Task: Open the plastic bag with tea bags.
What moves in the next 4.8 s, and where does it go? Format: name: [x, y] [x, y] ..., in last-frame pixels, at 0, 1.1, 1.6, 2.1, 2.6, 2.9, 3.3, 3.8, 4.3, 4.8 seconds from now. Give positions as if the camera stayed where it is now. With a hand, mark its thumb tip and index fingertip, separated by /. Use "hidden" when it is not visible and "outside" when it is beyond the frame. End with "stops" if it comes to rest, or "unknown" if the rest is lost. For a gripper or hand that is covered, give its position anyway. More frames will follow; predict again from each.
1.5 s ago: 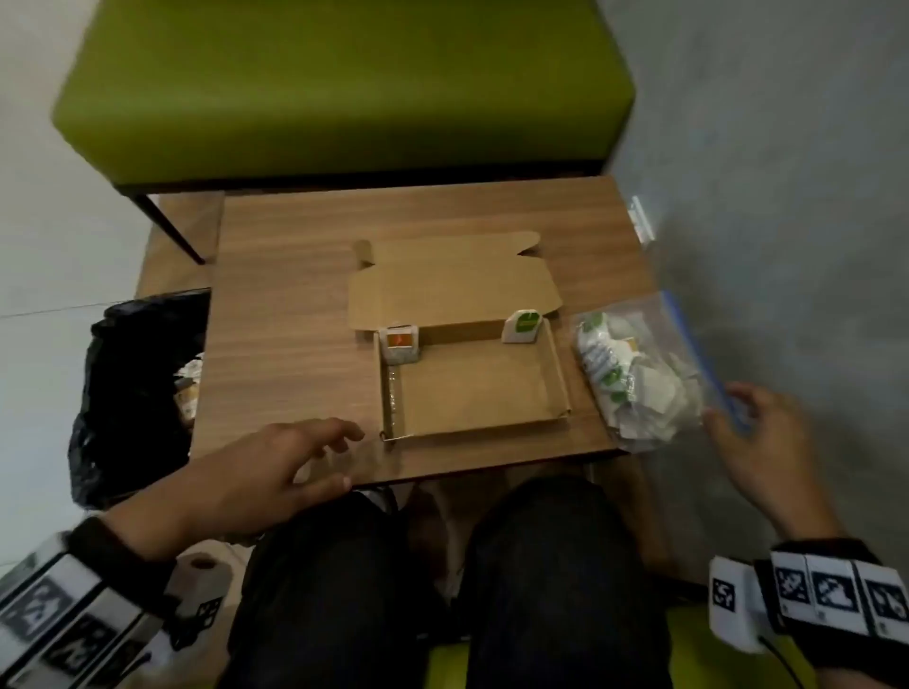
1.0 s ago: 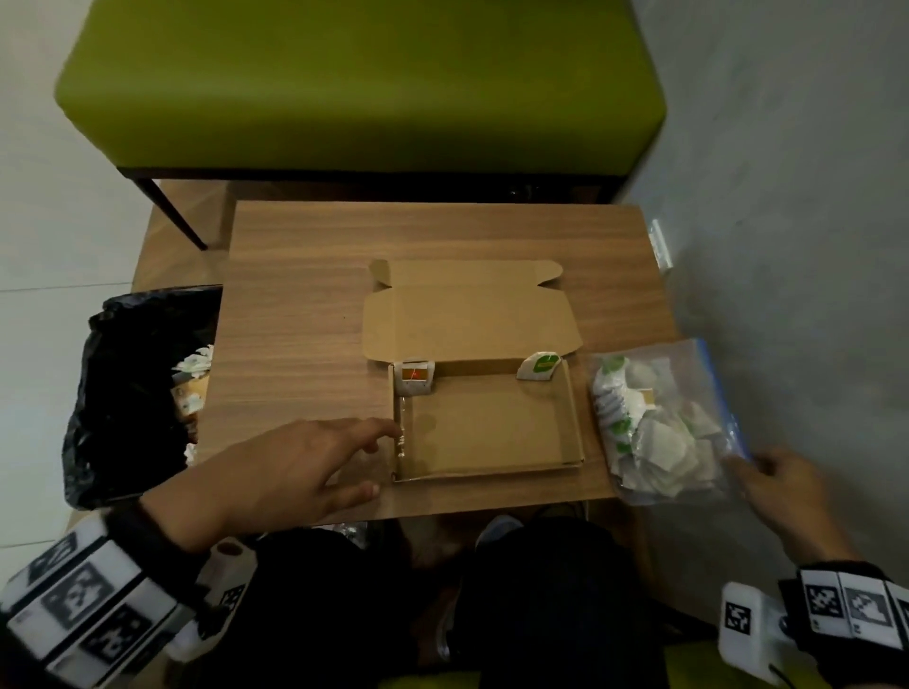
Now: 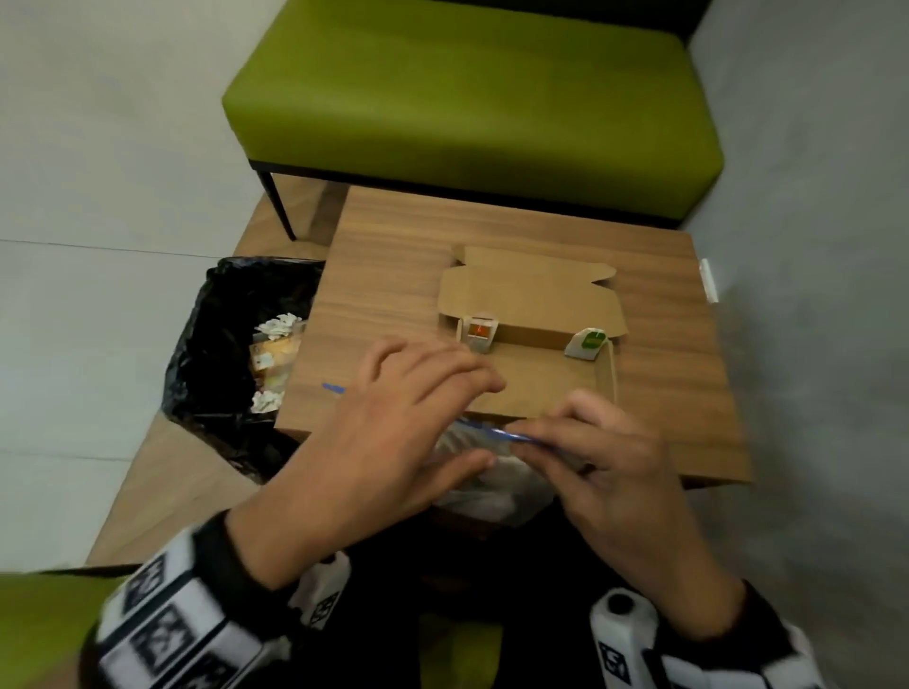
clear zip bag of tea bags: [490, 472] [509, 450] [488, 499] [548, 569] [487, 625] [471, 648] [500, 620] [521, 626] [536, 669] [520, 598]
left hand: [497, 453]/[497, 395] [538, 415]/[540, 396] [437, 474]/[431, 464] [519, 559]/[520, 497] [506, 554]/[510, 566] [499, 541]/[477, 554] [474, 519]/[497, 523] [487, 519]/[504, 544] [536, 554]/[532, 581] [469, 501]/[483, 571]
right hand: [517, 441]/[503, 427] [550, 425]/[547, 418] [590, 461]/[591, 460] [588, 487]/[584, 487] [533, 508]/[526, 501] [464, 603]/[494, 540] [550, 552]/[526, 531] [578, 528]/[571, 565] [551, 538]/[524, 542] [591, 535]/[571, 576]

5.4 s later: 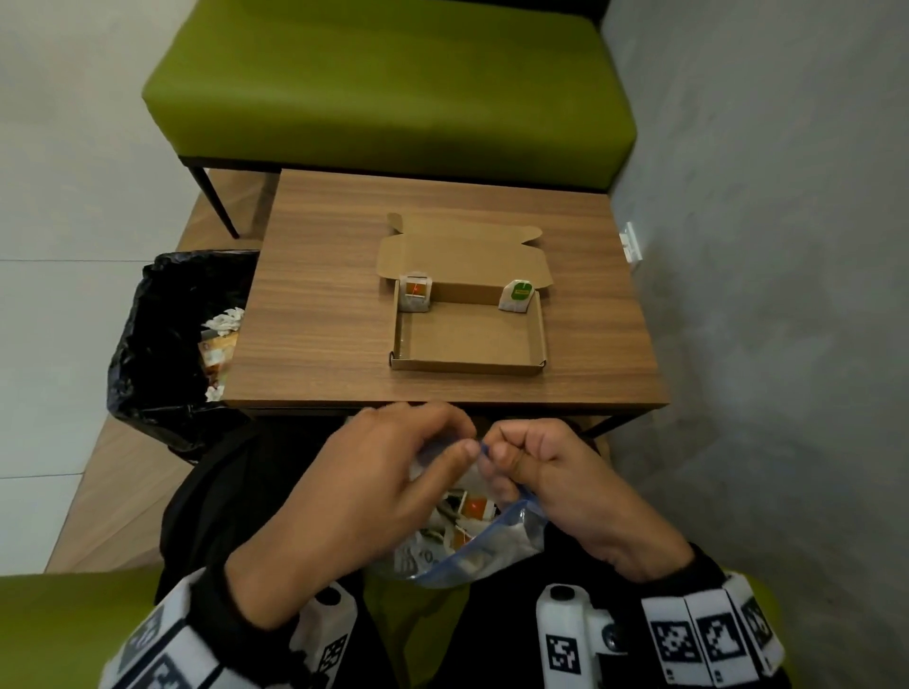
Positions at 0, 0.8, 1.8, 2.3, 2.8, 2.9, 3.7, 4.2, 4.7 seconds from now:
clear zip bag of tea bags: [469, 528] [437, 466] [445, 456] [451, 478] [435, 497] [443, 493] [444, 494] [451, 479] [448, 472]
left hand: [481, 441]/[483, 441] [402, 393]/[407, 425] [401, 388]/[420, 419] [406, 398]/[426, 393] [414, 417]/[409, 451] [415, 417]/[412, 453] [438, 415]/[430, 444] [429, 415]/[418, 452] [439, 410]/[423, 444]
right hand: [483, 439]/[485, 479] [479, 408]/[464, 401] [479, 407]/[482, 412] [492, 407]/[470, 423] [463, 444]/[463, 446] [467, 444]/[459, 456] [464, 422]/[481, 394] [501, 428]/[474, 430] [477, 423]/[487, 379]

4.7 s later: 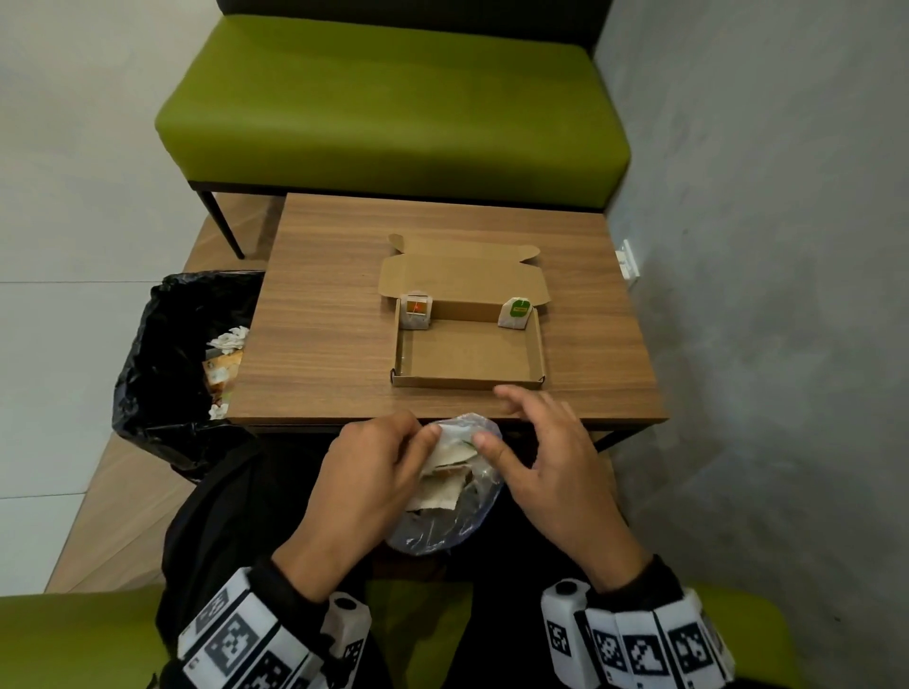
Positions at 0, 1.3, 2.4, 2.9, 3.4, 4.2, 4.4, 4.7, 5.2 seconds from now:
clear zip bag of tea bags: [447, 486] [457, 467] [459, 485] [464, 478] [471, 480] [574, 394] [576, 376] [595, 346] [628, 346]
left hand: [439, 424]/[423, 459] [422, 395]/[431, 423] [433, 402]/[442, 425] [401, 395]/[426, 397] [478, 411]/[475, 432] [557, 364]/[549, 340] [564, 352]/[559, 326] [571, 322]/[581, 300] [598, 316]/[612, 288]
right hand: [475, 437]/[486, 394] [482, 448]/[493, 417] [492, 432]/[478, 423] [526, 443]/[514, 456] [510, 415]/[501, 424] [627, 366]/[616, 388] [635, 352]/[623, 377] [659, 334]/[640, 343] [695, 350]/[675, 354]

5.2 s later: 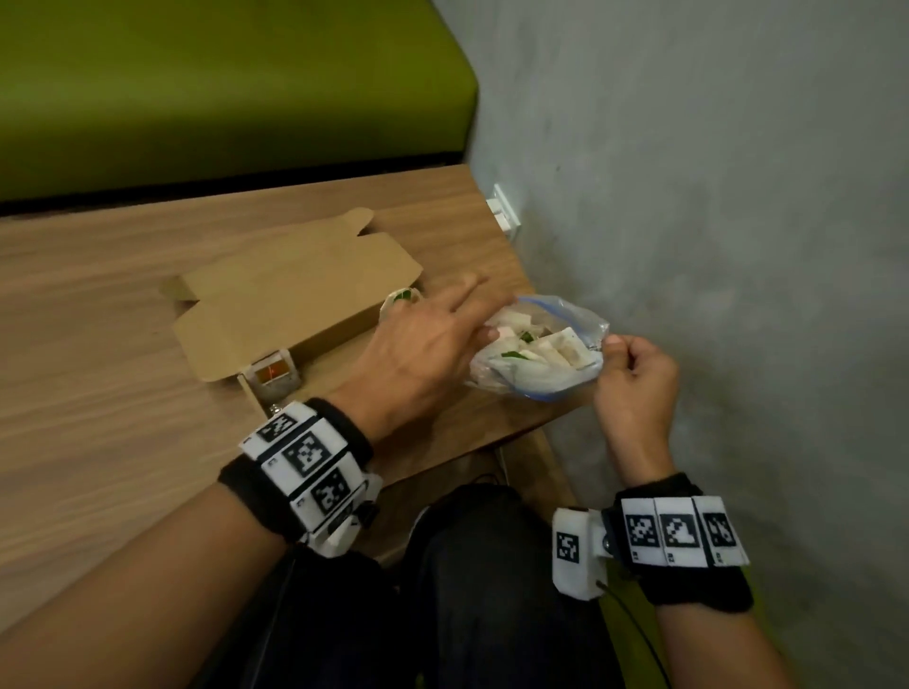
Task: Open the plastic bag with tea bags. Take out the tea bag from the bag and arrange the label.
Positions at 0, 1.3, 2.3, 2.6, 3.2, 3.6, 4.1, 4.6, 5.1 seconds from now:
clear zip bag of tea bags: [540, 348] [381, 406] outside [92, 483] [114, 488] [96, 494] stops
open cardboard box: [324, 330] [324, 330] [319, 359] [338, 358] [331, 365] [331, 365] [338, 363] [328, 373] [325, 382]
tea bag with green label: [402, 300] [402, 300] [402, 300] [402, 300] [410, 371] [406, 365] [415, 359] [414, 346] [413, 344]
left hand: [498, 331]/[505, 285] [297, 356]/[291, 360] outside outside [57, 471]/outside [312, 498]/[305, 447] [352, 521]/[344, 457] [362, 527]/[347, 466] [358, 531]/[342, 471]
right hand: [614, 334]/[592, 342] [468, 349]/[453, 376] [307, 464]/[287, 465] [354, 450]/[343, 450] [412, 403]/[413, 377] [412, 382]/[410, 384] [412, 336]/[412, 344] [399, 324]/[394, 333] [413, 341]/[404, 329]

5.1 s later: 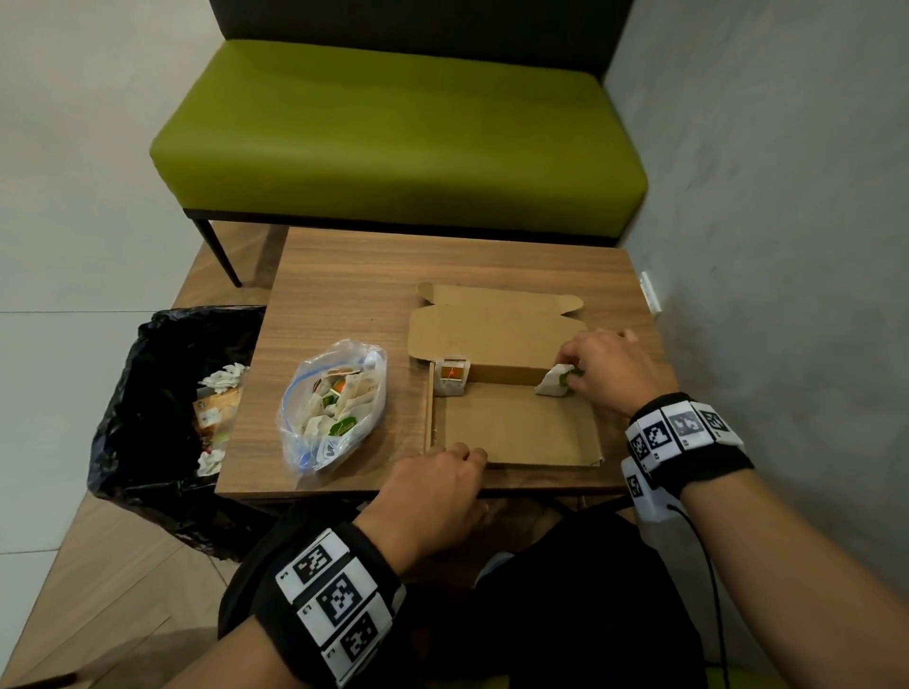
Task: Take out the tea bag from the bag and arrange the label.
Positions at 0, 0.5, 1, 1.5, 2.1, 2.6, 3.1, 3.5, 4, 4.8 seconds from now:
tea bag with orange label: hidden hidden hidden hidden hidden [348, 390] [421, 381] [435, 440] [489, 386] [506, 429]
tea bag with orange label: hidden hidden hidden hidden hidden hidden [383, 378] [402, 398] [403, 429] [434, 471]
left hand: [491, 505]/[483, 457] [491, 504]/[485, 462] [502, 506]/[500, 460] [509, 493]/[515, 448] [332, 427]/[318, 396] [326, 427]/[313, 388] [383, 384]/[395, 425] [408, 409]/[427, 421] [400, 404]/[412, 428] [442, 434]/[454, 431]
right hand: [561, 376]/[555, 364] [572, 378]/[567, 372] [566, 373]/[571, 350] [568, 364]/[574, 344] [365, 396]/[359, 350] [346, 392]/[348, 383] [414, 389]/[418, 383] [435, 464]/[433, 430] [498, 387]/[492, 379] [505, 425]/[501, 426]

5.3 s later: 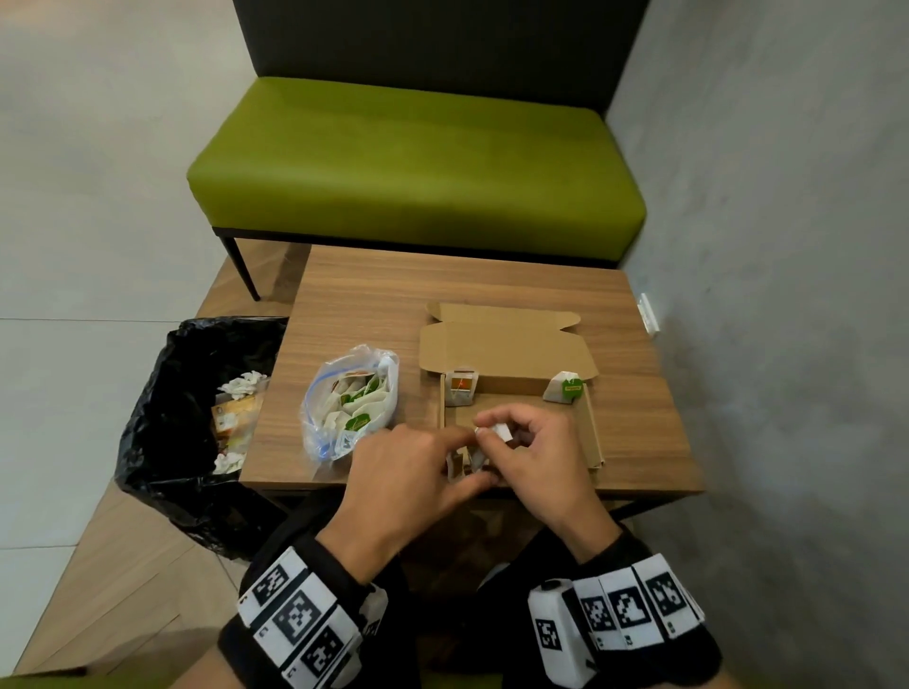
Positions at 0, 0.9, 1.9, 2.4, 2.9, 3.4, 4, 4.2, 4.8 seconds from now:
tea bag with orange label: [493, 440] [449, 443] [471, 450] [488, 418] [464, 393] [460, 396] stops
tea bag with orange label: [440, 468] [442, 482] [457, 489] [443, 459] [440, 466] [437, 461] [452, 466] [458, 452] [463, 445]
left hand: [504, 475]/[487, 424] [443, 451]/[453, 469] [462, 460]/[474, 461] [455, 450]/[459, 445] [448, 449]/[456, 452] [441, 448]/[437, 405] [455, 450]/[449, 399] [457, 455]/[443, 399] [457, 434]/[447, 387]
right hand: [476, 430]/[472, 418] [473, 477]/[459, 470] [477, 463]/[472, 445] [488, 429]/[492, 419] [461, 401]/[475, 402] [465, 402]/[482, 400] [460, 459]/[451, 437] [470, 454]/[467, 435] [468, 443]/[466, 437]

